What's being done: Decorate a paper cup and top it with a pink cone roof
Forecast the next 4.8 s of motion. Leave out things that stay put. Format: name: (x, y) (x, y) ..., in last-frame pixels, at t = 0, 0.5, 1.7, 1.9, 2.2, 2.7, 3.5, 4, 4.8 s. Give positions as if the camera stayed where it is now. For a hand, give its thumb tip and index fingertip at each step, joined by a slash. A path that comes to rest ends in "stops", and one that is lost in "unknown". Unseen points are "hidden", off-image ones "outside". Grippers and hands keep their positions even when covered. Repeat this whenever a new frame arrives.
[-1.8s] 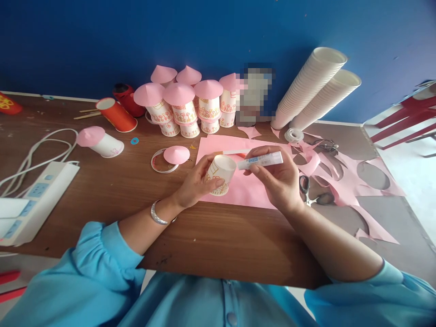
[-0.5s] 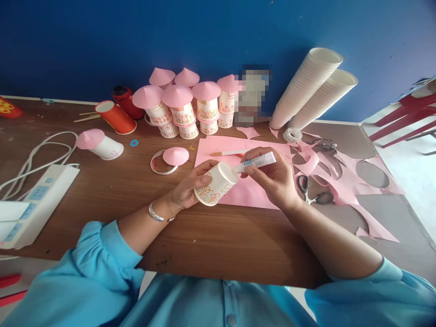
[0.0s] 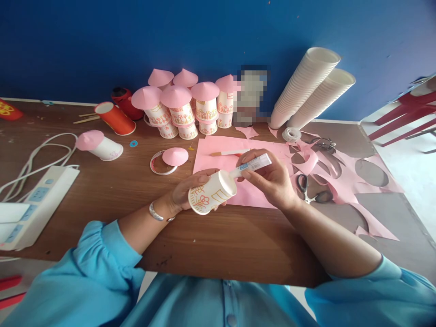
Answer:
decorated white paper cup: (213, 192) (212, 199) (219, 180) (217, 176) (215, 171) (214, 172) (215, 173) (219, 182) (224, 175)
white glue tube: (252, 165) (250, 169) (253, 168) (253, 169) (260, 166) (255, 170) (258, 161) (259, 160) (256, 153)
left hand: (208, 177)/(227, 183) (210, 182)/(228, 191) (230, 194)/(225, 168) (229, 190)/(221, 163) (226, 184)/(216, 158) (225, 181)/(214, 160) (226, 189)/(218, 160) (219, 194)/(220, 167) (225, 185)/(222, 161)
right hand: (242, 173)/(245, 166) (240, 178)/(242, 169) (236, 173)/(243, 168) (237, 174)/(243, 170) (242, 172)/(250, 168) (239, 176)/(246, 170) (245, 165)/(251, 162) (244, 163)/(252, 160) (253, 151)/(255, 148)

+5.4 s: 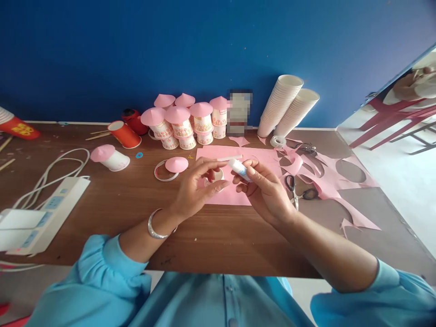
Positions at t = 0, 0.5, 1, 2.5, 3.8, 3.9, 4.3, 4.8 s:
white glue tube: (240, 170) (226, 185) (231, 187) (227, 185) (226, 188) (228, 187) (220, 180) (225, 185)
left hand: (229, 183)/(228, 167) (234, 191)/(234, 183) (234, 193)/(235, 189) (229, 188)/(229, 182) (230, 191)/(226, 189) (230, 189)/(224, 189) (222, 180)/(218, 181) (224, 183)/(227, 180)
right hand: (246, 167)/(244, 169) (234, 204)/(230, 180) (242, 198)/(232, 177) (230, 205)/(237, 166) (241, 193)/(237, 171) (237, 197)/(242, 169) (235, 202)/(238, 169) (271, 186)/(278, 157)

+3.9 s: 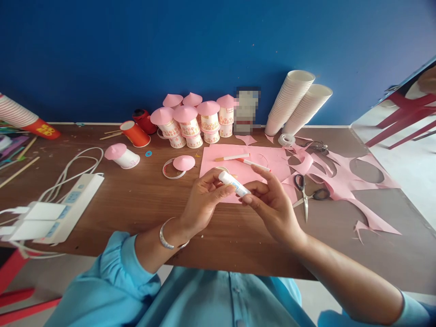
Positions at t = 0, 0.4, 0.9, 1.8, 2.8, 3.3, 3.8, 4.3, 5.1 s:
white glue tube: (234, 184) (228, 178) (239, 183) (232, 177) (246, 196) (262, 170) (286, 143) (265, 141) (270, 138)
left hand: (237, 186)/(231, 186) (229, 178)/(225, 178) (232, 181)/(234, 177) (228, 177)/(227, 173) (247, 198)/(253, 196) (236, 206)/(232, 179) (199, 177)/(196, 163) (195, 173)/(201, 166) (199, 179)/(207, 171)
right hand: (244, 194)/(250, 167) (241, 199)/(245, 166) (279, 184)/(287, 155) (258, 195)/(269, 163) (259, 196)/(258, 173) (270, 172)/(265, 157) (292, 148)/(292, 135) (274, 146)/(267, 137) (261, 152)/(248, 146)

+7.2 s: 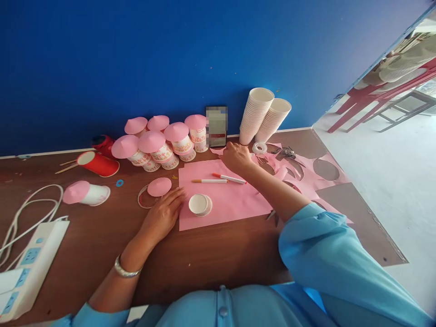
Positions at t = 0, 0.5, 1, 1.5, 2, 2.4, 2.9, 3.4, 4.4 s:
pink paper cone roof: (159, 186) (159, 186) (159, 186) (159, 186) (159, 186) (159, 186) (162, 188) (160, 185) (196, 200)
left hand: (181, 204)/(188, 195) (181, 204)/(189, 194) (182, 203)/(189, 193) (182, 203)/(188, 194) (179, 203)/(187, 196) (201, 221)/(198, 197) (167, 197)/(154, 175) (162, 191)/(160, 176) (183, 203)/(182, 196)
right hand: (224, 154)/(226, 156) (228, 150)/(226, 152) (278, 176)/(269, 171) (258, 176)/(241, 171) (249, 178)/(245, 175) (229, 192)/(223, 189) (230, 194)/(226, 192) (230, 191)/(226, 188) (207, 196)/(205, 182)

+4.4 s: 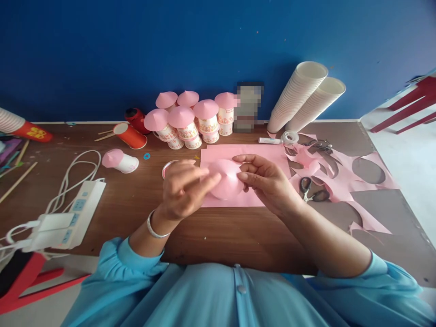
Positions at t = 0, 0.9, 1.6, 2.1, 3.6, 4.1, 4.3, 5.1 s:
pink paper cone roof: (224, 178) (223, 187) stops
left hand: (210, 179)/(209, 173) (215, 184)/(208, 189) (215, 184)/(210, 189) (214, 182)/(210, 189) (222, 192)/(221, 170) (211, 178)/(211, 170) (212, 181)/(212, 170) (217, 180)/(215, 174)
right hand: (239, 174)/(234, 162) (231, 184)/(233, 178) (231, 183)/(232, 178) (232, 182)/(233, 178) (233, 187)/(234, 169) (218, 193)/(217, 168) stops

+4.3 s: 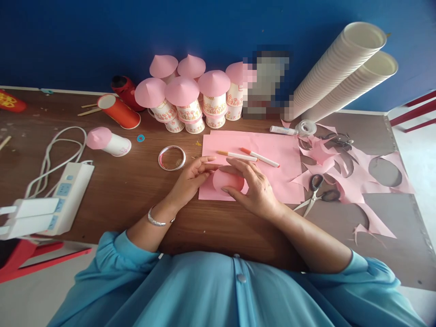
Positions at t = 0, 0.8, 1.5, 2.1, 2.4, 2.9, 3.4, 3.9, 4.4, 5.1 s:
left hand: (215, 172)/(215, 159) (221, 172)/(218, 164) (230, 188)/(231, 166) (230, 189)/(233, 168) (229, 189)/(232, 170) (224, 192)/(228, 169) (222, 199)/(226, 175) (228, 197)/(230, 169) (227, 192)/(230, 168) (227, 191)/(232, 169)
right hand: (222, 187)/(223, 159) (222, 188)/(225, 161) (236, 189)/(245, 157) (233, 190)/(240, 159) (233, 189)/(241, 159) (241, 194)/(248, 167) (239, 201)/(245, 179) (236, 198)/(244, 173) (233, 194)/(247, 163) (233, 190)/(240, 159)

